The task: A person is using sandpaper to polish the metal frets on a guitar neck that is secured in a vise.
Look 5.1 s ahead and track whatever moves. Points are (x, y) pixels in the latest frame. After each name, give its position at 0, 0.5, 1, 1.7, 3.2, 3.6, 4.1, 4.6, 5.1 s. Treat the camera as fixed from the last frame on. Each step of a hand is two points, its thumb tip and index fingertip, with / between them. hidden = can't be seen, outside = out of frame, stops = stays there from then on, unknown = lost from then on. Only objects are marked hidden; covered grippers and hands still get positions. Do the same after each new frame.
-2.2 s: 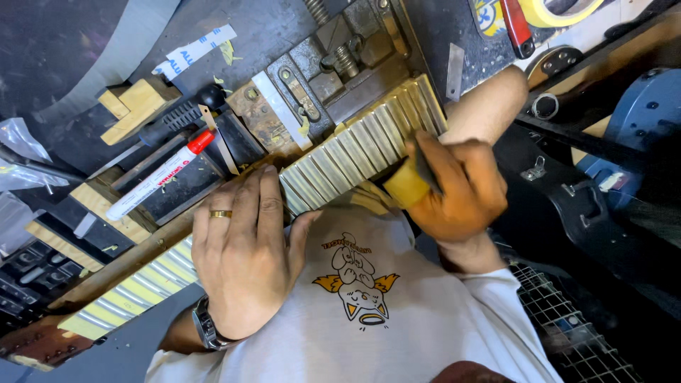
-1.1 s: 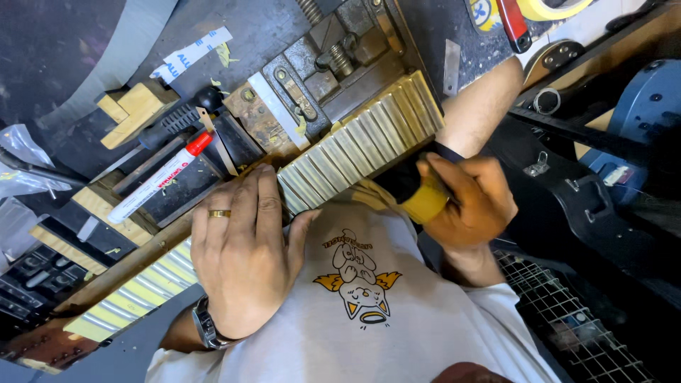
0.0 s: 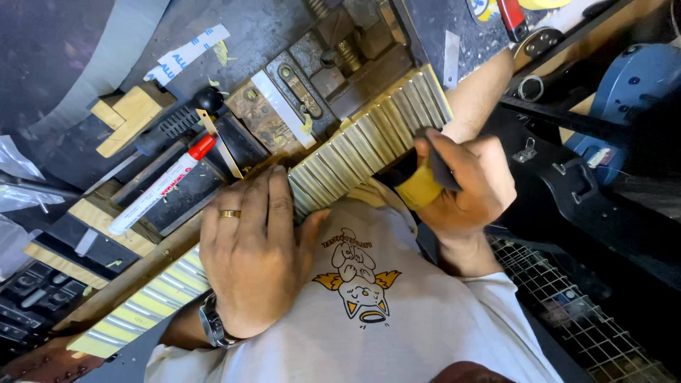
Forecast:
yellow and gray sandpaper strip: (425, 182) (423, 186) (417, 172) (420, 177) (427, 182) (389, 134) (403, 159) (419, 173) (419, 172)
right hand: (420, 141)/(430, 137) (418, 144)/(429, 136) (406, 128)/(417, 117) (415, 139)/(426, 127) (424, 140)/(434, 135) (427, 96)/(403, 76) (388, 134)/(413, 102) (420, 143)/(429, 128) (421, 136)/(426, 126)

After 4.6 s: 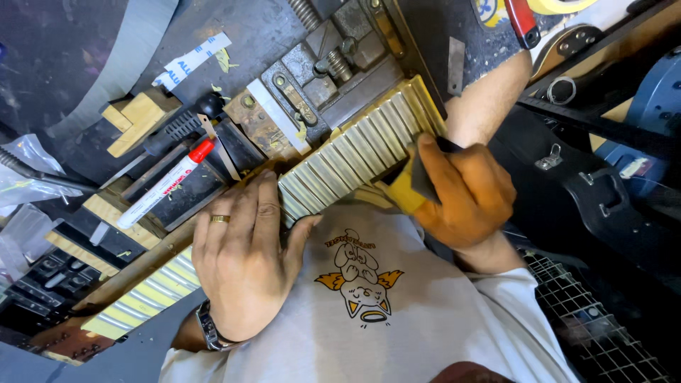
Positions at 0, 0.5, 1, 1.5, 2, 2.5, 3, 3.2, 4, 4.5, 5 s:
yellow and gray sandpaper strip: (411, 185) (411, 184) (390, 158) (372, 138) (391, 161) (413, 184) (438, 211) (470, 245) (435, 276) (450, 271) (445, 269)
left hand: (317, 215)/(268, 171) (317, 214)/(268, 171) (319, 213)/(268, 171) (317, 213)/(268, 170) (322, 210)/(270, 168) (318, 212)/(270, 171) (321, 213)/(270, 170) (358, 233)/(314, 175) (401, 252)/(405, 240) (398, 235)/(413, 228) (417, 253)/(423, 232)
right hand: (414, 154)/(422, 140) (414, 148)/(419, 137) (426, 127)/(400, 104) (423, 107)/(389, 80) (394, 125)/(408, 103) (415, 148)/(425, 139) (433, 175)/(441, 170) (450, 209)/(457, 200) (405, 270)/(412, 235) (423, 227)/(430, 215) (425, 230)/(423, 221)

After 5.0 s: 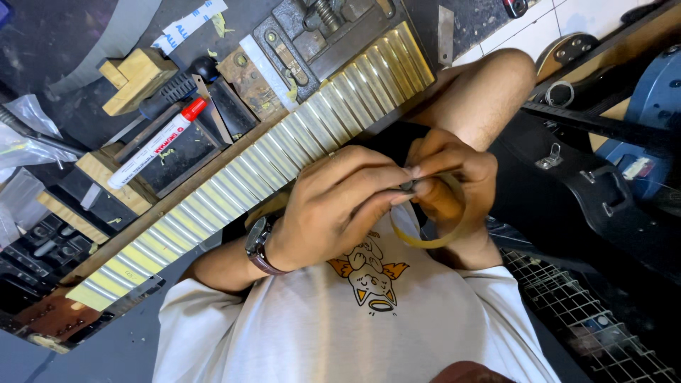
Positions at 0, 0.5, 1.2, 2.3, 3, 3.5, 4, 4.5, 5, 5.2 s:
yellow and gray sandpaper strip: (434, 218) (426, 221) (440, 156) (406, 132) (414, 143) (418, 154) (412, 143) (395, 119) (380, 89) (412, 142)
left hand: (405, 196)/(411, 175) (403, 192)/(400, 183) (316, 170)/(287, 132) (317, 165)/(272, 127) stops
right hand: (415, 182)/(413, 177) (397, 194)/(409, 175) (427, 102)/(436, 93) (398, 85)/(413, 76) (413, 99)/(418, 88) (417, 110)/(423, 100) (414, 98)/(418, 91) (396, 70)/(404, 58) (400, 59)/(389, 31) (413, 100)/(421, 92)

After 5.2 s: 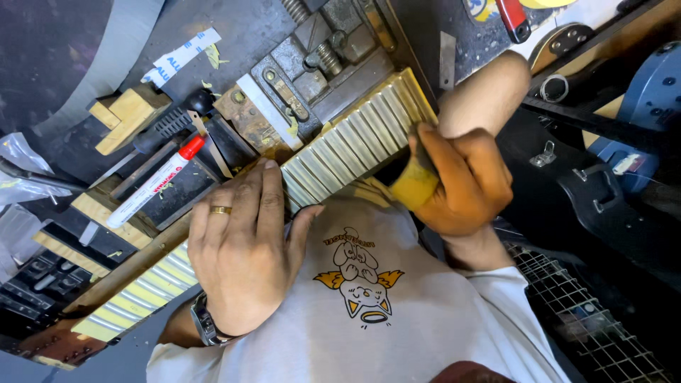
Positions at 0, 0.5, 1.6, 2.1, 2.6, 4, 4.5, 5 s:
yellow and gray sandpaper strip: (415, 180) (422, 188) (439, 192) (420, 175) (383, 131) (391, 134) (450, 197) (425, 185)
right hand: (415, 137)/(423, 130) (418, 146)/(428, 137) (426, 138)/(428, 128) (409, 120)/(411, 114) (380, 74)/(386, 72) (391, 87)/(393, 86) (443, 151)/(453, 143) (425, 141)/(431, 133)

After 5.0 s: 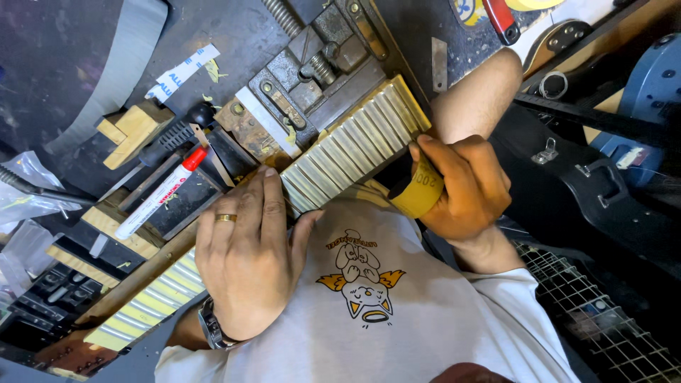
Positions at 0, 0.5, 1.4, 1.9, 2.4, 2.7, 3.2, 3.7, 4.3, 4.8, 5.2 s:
yellow and gray sandpaper strip: (420, 189) (425, 187) (409, 172) (383, 140) (366, 133) (400, 179) (380, 141) (373, 134) (439, 261) (438, 273) (427, 270)
left hand: (322, 208)/(271, 170) (321, 209)/(273, 169) (322, 207)/(273, 168) (322, 206)/(274, 169) (322, 208)/(274, 168) (322, 210)/(275, 171) (320, 206)/(272, 167) (322, 209)/(273, 168) (376, 260)/(365, 226) (398, 256)/(401, 240) (402, 253)/(411, 248)
right hand: (418, 147)/(424, 139) (417, 147)/(425, 136) (386, 149)/(410, 118) (404, 100)/(388, 87) (417, 114)/(380, 77) (407, 163)/(411, 125) (391, 98)/(387, 84) (410, 101)/(382, 77) (406, 232)/(408, 221) (402, 251)/(409, 236) (413, 242)/(409, 231)

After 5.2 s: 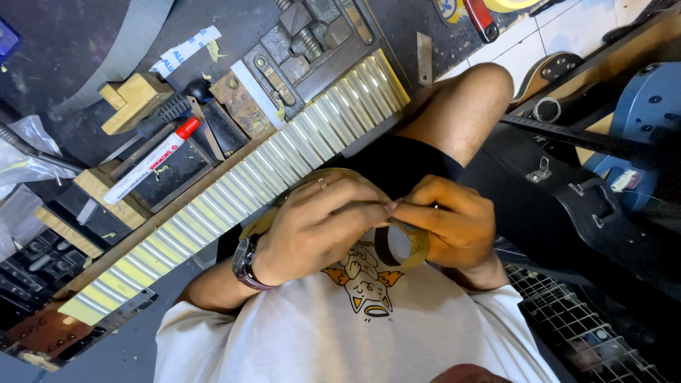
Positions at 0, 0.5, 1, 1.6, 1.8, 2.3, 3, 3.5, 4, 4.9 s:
yellow and gray sandpaper strip: (404, 240) (407, 233) (416, 159) (412, 163) (381, 110) (376, 106) (393, 137) (371, 101) (382, 118) (396, 130)
left hand: (378, 215)/(388, 213) (366, 207)/(373, 201) (300, 177)/(268, 147) (308, 177)/(267, 142) (308, 175)/(268, 140) stops
right hand: (393, 217)/(390, 208) (382, 212)/(380, 195) (398, 109)/(412, 101) (406, 120)/(411, 111) (373, 71)/(378, 60) (366, 63)/(371, 55) (387, 94)/(398, 89) (369, 67)/(371, 56) (380, 66)/(383, 62) (385, 81)/(395, 76)

